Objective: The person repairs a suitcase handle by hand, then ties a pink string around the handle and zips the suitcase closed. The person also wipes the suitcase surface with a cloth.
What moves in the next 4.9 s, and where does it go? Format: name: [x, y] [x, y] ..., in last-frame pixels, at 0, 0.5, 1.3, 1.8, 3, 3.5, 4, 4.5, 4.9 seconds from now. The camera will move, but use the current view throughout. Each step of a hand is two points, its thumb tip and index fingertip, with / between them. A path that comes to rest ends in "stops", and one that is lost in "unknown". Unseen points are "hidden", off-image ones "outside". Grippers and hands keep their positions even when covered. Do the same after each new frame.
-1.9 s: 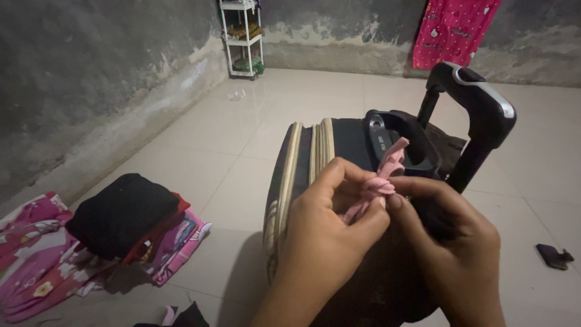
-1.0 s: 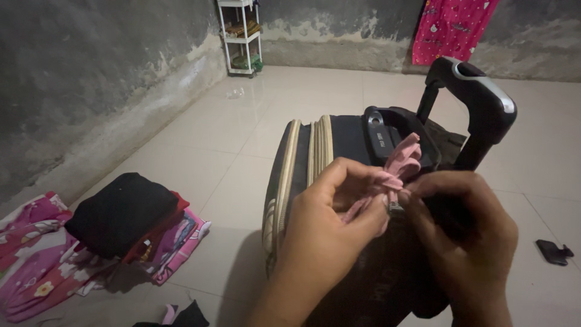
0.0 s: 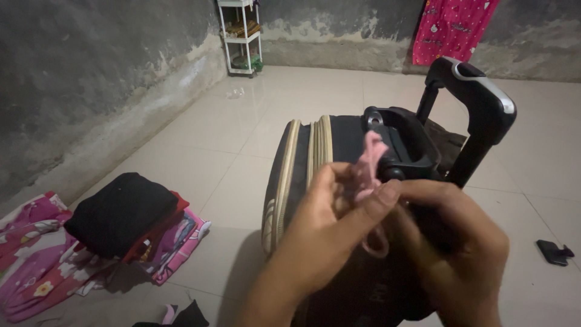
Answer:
pink string: [368, 186] [342, 175] [339, 179] [301, 167] [313, 190] [302, 180] [289, 196] [231, 227] outside
black wiping cloth: [434, 227] [443, 226] [434, 236] hidden [396, 229] [391, 248] [391, 241] [313, 248] outside
left hand: [383, 192]/[373, 180] [349, 169]/[353, 154] [366, 176]/[366, 174] [326, 164]/[326, 170] [338, 201]/[329, 196] [313, 178]/[327, 178] [301, 168]/[325, 177] [230, 197]/[270, 195] outside/[72, 326]
right hand: [393, 210]/[397, 190] [408, 200]/[414, 193] [393, 220]/[397, 215] [367, 210]/[386, 148] [392, 234]/[383, 199] [378, 265]/[374, 223] [358, 249]/[361, 221] [274, 255]/[282, 221] outside/[137, 316]

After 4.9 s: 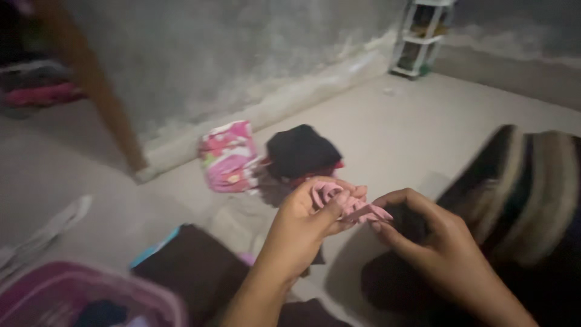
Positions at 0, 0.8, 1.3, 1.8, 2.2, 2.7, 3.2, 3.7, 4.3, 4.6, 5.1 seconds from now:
pink string: [350, 203] [74, 318] outside outside hidden hidden hidden hidden hidden hidden hidden
black wiping cloth: [407, 223] [152, 271] [164, 243] [261, 209] [416, 198] outside outside outside outside outside outside
left hand: [340, 195]/[348, 191] [88, 312]/[96, 295] [115, 286]/[117, 272] [252, 219]/[250, 213] [388, 178]/[397, 178] [559, 161]/[545, 150] outside outside outside outside [580, 231]/outside
right hand: [378, 229]/[380, 206] [133, 298]/[141, 277] [148, 250]/[157, 237] [269, 204]/[259, 188] [418, 206]/[412, 178] outside outside outside outside outside outside

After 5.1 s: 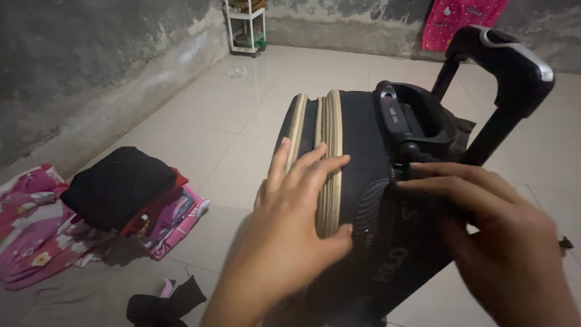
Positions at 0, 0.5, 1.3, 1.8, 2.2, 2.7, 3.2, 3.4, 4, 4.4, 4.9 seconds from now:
black wiping cloth: [436, 207] [451, 218] [477, 237] [475, 159] [526, 122] [483, 144] [448, 161] [449, 169] [450, 198] [416, 249] [413, 301]
black suitcase with beige trim: [370, 194] [370, 194] [370, 194] [385, 190] [380, 183] [387, 187] [378, 189] [380, 188] [373, 186] [386, 183] [389, 190]
left hand: [347, 239]/[342, 161] [338, 227]/[347, 174] [345, 167]/[344, 145] [327, 184]/[337, 142] [439, 211]/[405, 166] [354, 164]/[365, 151] [344, 163]/[359, 150] [342, 162]/[357, 154] [313, 150]/[336, 165] [312, 147]/[332, 169] [316, 161]/[337, 173]
right hand: [439, 215]/[409, 185] [435, 233]/[403, 202] [464, 240]/[429, 210] [491, 168]/[468, 139] [516, 128]/[540, 96] [385, 97]/[377, 97] [489, 169]/[467, 158] [402, 124]/[403, 116] [440, 210]/[418, 171] [424, 277]/[416, 252] [406, 294]/[398, 286]

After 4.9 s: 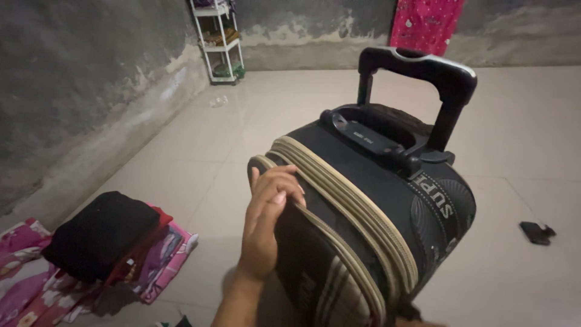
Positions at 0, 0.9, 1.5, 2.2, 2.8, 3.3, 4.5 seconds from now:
black wiping cloth: [407, 312] [443, 297] [488, 279] [410, 165] [321, 115] [420, 162] [484, 300]
black suitcase with beige trim: [356, 211] [351, 214] [353, 211] [345, 201] [346, 206] [342, 204] [361, 215]
left hand: [279, 195]/[302, 203] [263, 183]/[270, 189] [357, 233]/[353, 201] [352, 221]/[345, 203] [352, 221]/[344, 205] [353, 222]/[345, 202] [343, 225]/[341, 207]
right hand: [399, 305]/[391, 298] [391, 303]/[383, 289] [479, 274]/[479, 248] [432, 179]/[405, 154] [322, 105]/[317, 105] [442, 188]/[415, 160] [478, 304]/[478, 280]

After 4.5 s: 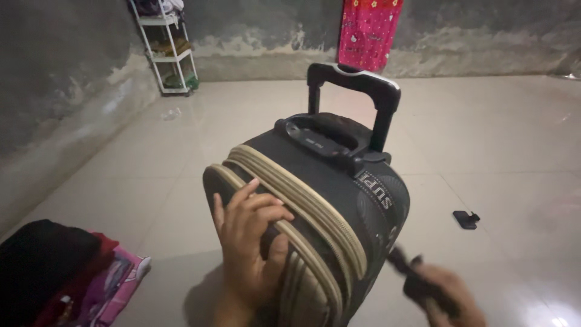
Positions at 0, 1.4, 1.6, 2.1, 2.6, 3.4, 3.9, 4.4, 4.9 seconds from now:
black wiping cloth: [423, 286] [392, 196] [370, 203] [363, 210] [361, 212] [360, 214] [360, 213] [356, 212] [331, 229]
black suitcase with beige trim: [304, 223] [303, 210] [308, 209] stops
left hand: [285, 234]/[286, 217] [287, 216]/[288, 215] [301, 212]/[297, 204] [319, 220]/[313, 217] [313, 221]/[297, 211] [305, 224]/[294, 224] [302, 224]/[295, 219] [301, 221]/[291, 218] [288, 233]/[264, 218]
right hand: [418, 291]/[417, 269] [367, 189]/[362, 182] [343, 202]/[341, 199] [345, 219]/[344, 214] [340, 215]/[341, 212] [338, 219]/[339, 214] [339, 218]/[340, 213] [334, 218]/[334, 209] [314, 242]/[305, 229]

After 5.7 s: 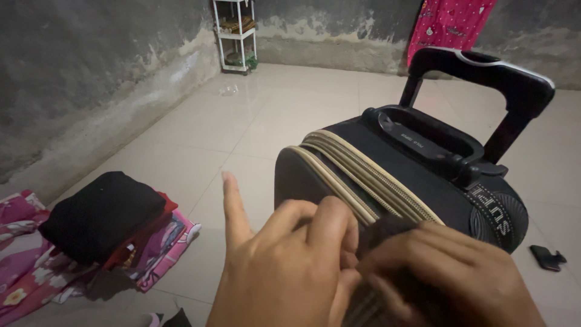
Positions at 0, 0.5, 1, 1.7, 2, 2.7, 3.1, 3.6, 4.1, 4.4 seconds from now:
black wiping cloth: [399, 250] [405, 268] [409, 269] [471, 244] [470, 240] [491, 182] outside outside [372, 274] [413, 207]
black suitcase with beige trim: [390, 213] [390, 213] [390, 213] [390, 213] [394, 219] [406, 217] [423, 216] [403, 220] [410, 214] [409, 215]
left hand: [347, 277]/[342, 242] [362, 302]/[346, 264] [361, 294]/[339, 261] [342, 207]/[330, 183] [338, 196]/[333, 168] [379, 213]/[383, 180] [383, 213]/[372, 175] [304, 217]/[298, 194] [301, 220]/[302, 207] [302, 225]/[305, 212]
right hand: [374, 280]/[377, 269] [387, 295]/[388, 286] [387, 296]/[379, 283] [466, 223]/[466, 209] [443, 283]/[449, 207] [491, 187]/[476, 161] outside outside [319, 325]/[310, 320] [391, 243]/[372, 236]

